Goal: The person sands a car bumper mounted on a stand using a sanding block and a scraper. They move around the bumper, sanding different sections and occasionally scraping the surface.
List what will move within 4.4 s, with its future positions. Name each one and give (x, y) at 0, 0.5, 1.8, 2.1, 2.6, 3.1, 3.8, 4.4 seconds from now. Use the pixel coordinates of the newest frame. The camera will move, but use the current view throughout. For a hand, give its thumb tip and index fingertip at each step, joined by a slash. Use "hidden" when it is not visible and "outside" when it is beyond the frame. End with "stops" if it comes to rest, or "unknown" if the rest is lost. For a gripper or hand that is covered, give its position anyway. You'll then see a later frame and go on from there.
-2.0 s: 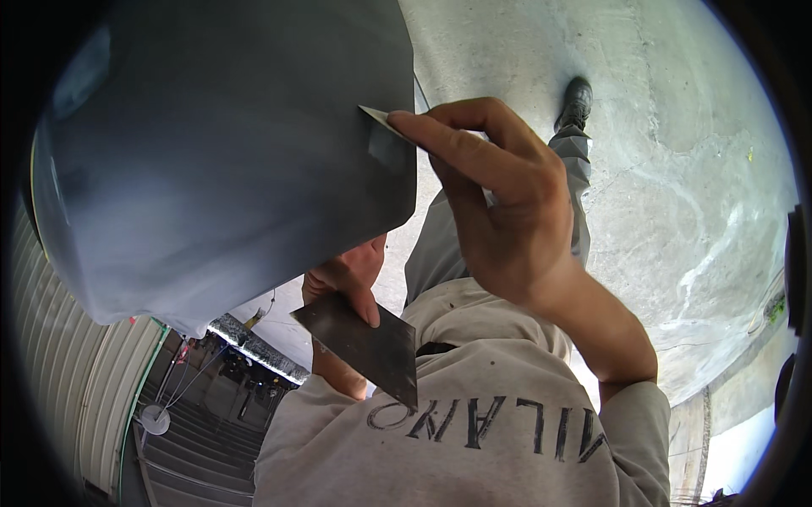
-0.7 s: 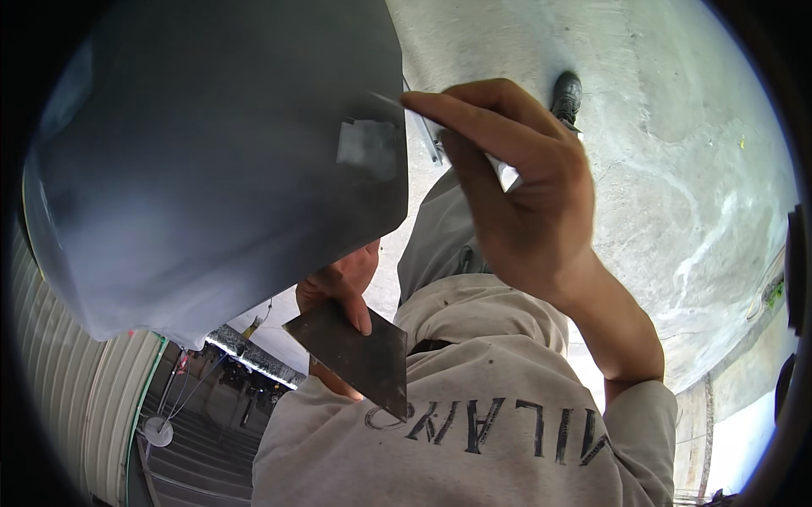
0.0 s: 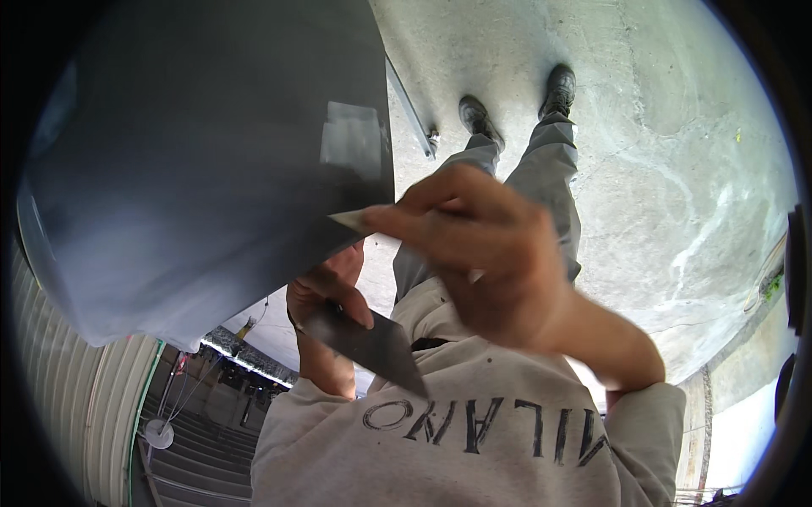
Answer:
large metal putty scraper: (365, 345) (446, 278) (337, 310) (351, 341) (345, 355) (352, 364) (364, 369) (384, 347)
small putty spreader blade: (374, 222) (582, 260) (381, 101) (373, 118) (396, 85) (381, 205) (359, 108) (508, 157)
left hand: (357, 333)/(368, 314) (422, 314)/(425, 269) (334, 298)/(337, 291) (359, 317)/(317, 219) (363, 331)/(313, 246) (364, 346)/(343, 311) (352, 350)/(351, 318) (384, 327)/(382, 313)
right hand: (444, 226)/(393, 201) (564, 310)/(565, 307) (424, 114)/(382, 92) (410, 142)/(369, 119) (451, 111)/(399, 84) (396, 233)/(344, 201) (401, 146)/(345, 106) (521, 202)/(478, 173)

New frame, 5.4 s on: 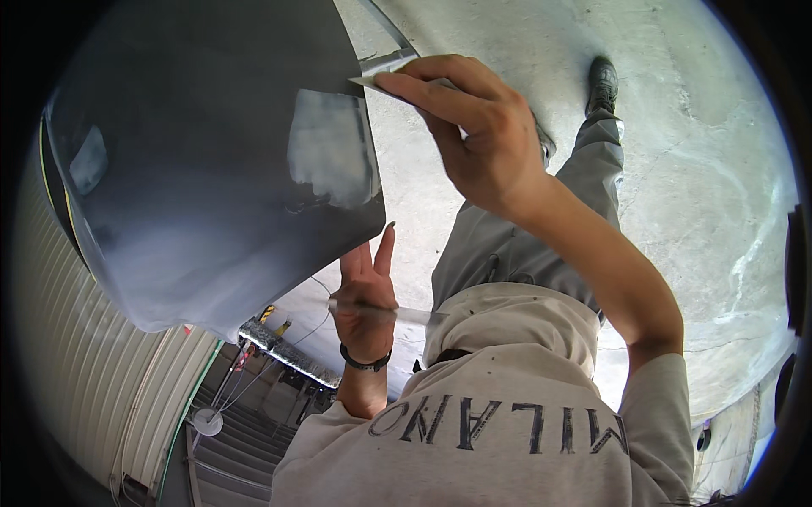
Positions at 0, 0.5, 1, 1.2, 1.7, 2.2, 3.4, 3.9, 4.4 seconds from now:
large metal putty scraper: (383, 313) (379, 336) (386, 329) (389, 314) (390, 321) (278, 434) (195, 323) (274, 338) (231, 339)
small putty spreader blade: (400, 86) (441, 165) (413, 117) (405, 119) (492, 332) (437, 478) (326, 423) outside (234, 329)
left hand: (374, 302)/(392, 307) (352, 300)/(364, 290) (359, 302)/(378, 328) (389, 314)/(394, 324) (410, 356)/(363, 326) (312, 449)/(280, 426) (198, 333)/(211, 323) (275, 345)/(290, 323) (235, 325)/(225, 352)
right hand: (428, 115)/(388, 95) (453, 200)/(407, 179) (442, 141)/(401, 120) (455, 126)/(414, 106) (530, 356)/(458, 368) (500, 468)/(451, 477) (357, 432)/(323, 432) outside (263, 344)/(236, 327)

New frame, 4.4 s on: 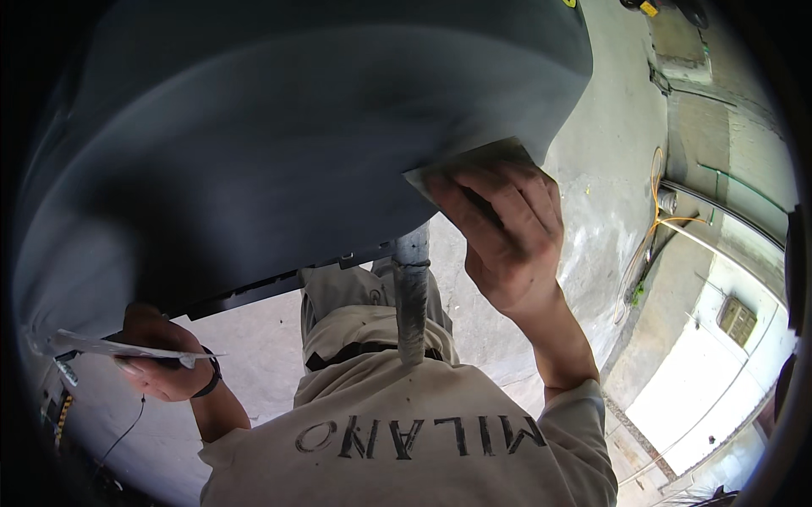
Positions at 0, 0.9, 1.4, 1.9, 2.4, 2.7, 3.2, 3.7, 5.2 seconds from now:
large metal putty scraper: (133, 347) (126, 352) (133, 344) (126, 329) (137, 312) (169, 304) (312, 337) (269, 438) (106, 441)
small putty spreader blade: (469, 174) (469, 165) (466, 165) (499, 173) (450, 192) (551, 222) (372, 408) (334, 423) (102, 436)
left hand: (135, 322)/(127, 368) (144, 313)/(116, 356) (154, 313)/(122, 351) (152, 311)/(119, 344) (151, 319)/(122, 324) (162, 336)/(157, 294) (278, 359)/(301, 322) (291, 444)/(247, 443) (109, 449)/(103, 439)
right hand: (458, 220)/(437, 184) (453, 220)/(432, 182) (457, 210)/(433, 177) (488, 212)/(462, 182) (462, 239)/(428, 211) (542, 228)/(533, 207) (364, 438)/(336, 451) (353, 436)/(323, 438) (99, 440)/(84, 418)

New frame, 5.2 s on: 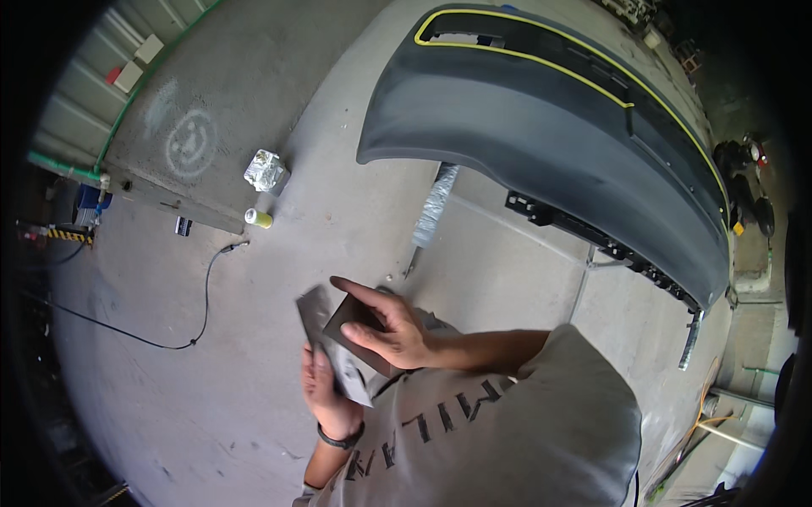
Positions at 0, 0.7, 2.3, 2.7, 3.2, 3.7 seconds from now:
large metal putty scraper: (330, 342) (265, 108) outside outside outside outside
small putty spreader blade: (360, 331) (288, 123) (370, 2) (369, 22) hidden hidden
left hand: (316, 356)/(318, 335) (247, 113)/(259, 100) outside outside outside outside/(498, 1)
right hand: (343, 329)/(334, 278) (280, 150)/(270, 116) (350, 1)/outside (352, 22)/(371, 12) (370, 74)/(372, 79) (388, 41)/(388, 43)

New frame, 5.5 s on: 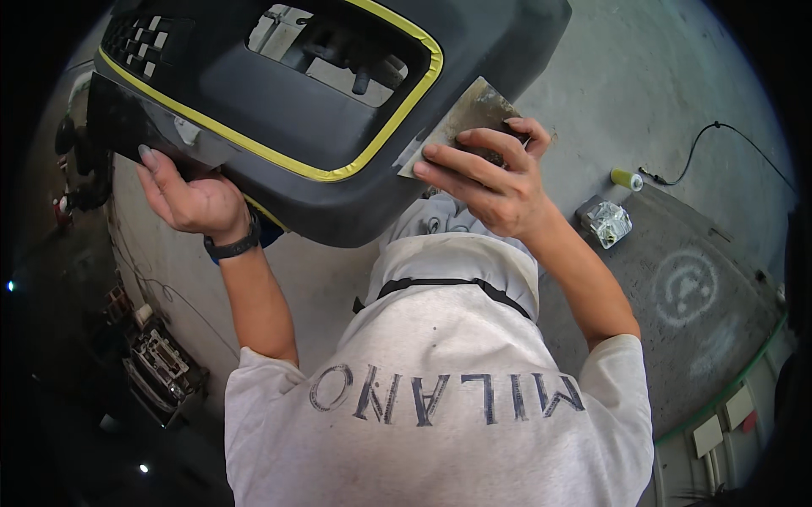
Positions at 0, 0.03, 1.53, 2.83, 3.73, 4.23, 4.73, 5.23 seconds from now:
large metal putty scraper: (150, 127) (150, 126) (153, 135) (148, 147) (151, 151) (148, 158) (148, 169) (149, 171)
small putty spreader blade: (459, 133) (461, 133) (484, 116) (484, 91) (512, 81) (525, 75) (519, 63) (514, 50)
left hand: (159, 157)/(148, 139) (162, 155)/(148, 138) (165, 164)/(143, 153) (162, 175)/(145, 165) (149, 179)/(149, 161) (152, 184)/(147, 170) (155, 193)/(142, 185) (155, 195)/(142, 188)
right hand: (450, 180)/(420, 164) (451, 181)/(422, 165) (469, 169)/(445, 150) (476, 147)/(447, 124) (502, 133)/(469, 107) (518, 124)/(481, 97) (513, 112)/(477, 84) (510, 105)/(484, 84)

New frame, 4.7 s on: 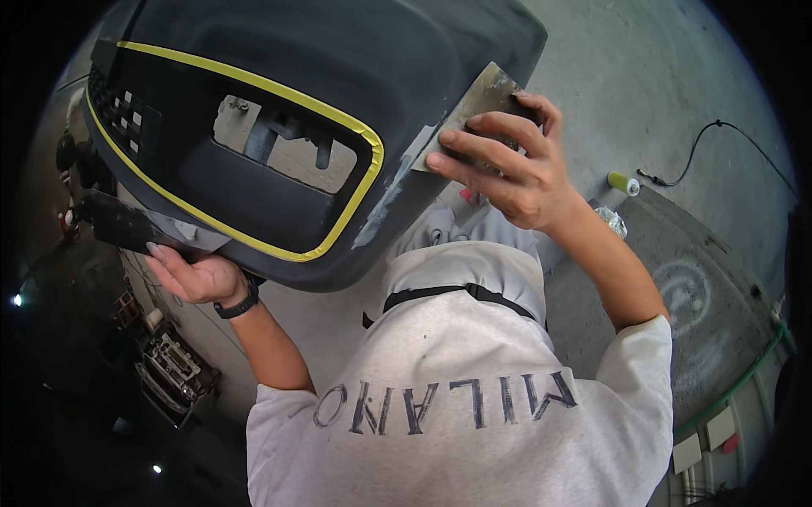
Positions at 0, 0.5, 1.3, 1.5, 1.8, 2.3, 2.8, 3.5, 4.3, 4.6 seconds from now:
large metal putty scraper: (152, 228) (153, 229) (156, 236) (155, 236) (155, 233) (152, 238) (153, 239) (143, 247) stops
small putty spreader blade: (477, 123) (470, 112) (505, 99) (467, 81) (486, 101) (481, 81) (476, 69) (479, 108) (486, 98) (495, 86)
left hand: (163, 252)/(149, 240) (162, 253)/(150, 242) (167, 260)/(155, 251) (164, 260)/(152, 248) (164, 259)/(149, 246) (164, 260)/(150, 253) (163, 262)/(149, 252) (158, 263)/(139, 259) stops
right hand: (472, 174)/(430, 156) (463, 175)/(437, 155) (507, 153)/(461, 131) (480, 140)/(424, 118) (487, 161)/(455, 143) (498, 145)/(449, 121) (477, 132)/(434, 110) (462, 159)/(437, 154) (470, 144)/(444, 136) (485, 142)/(453, 133)

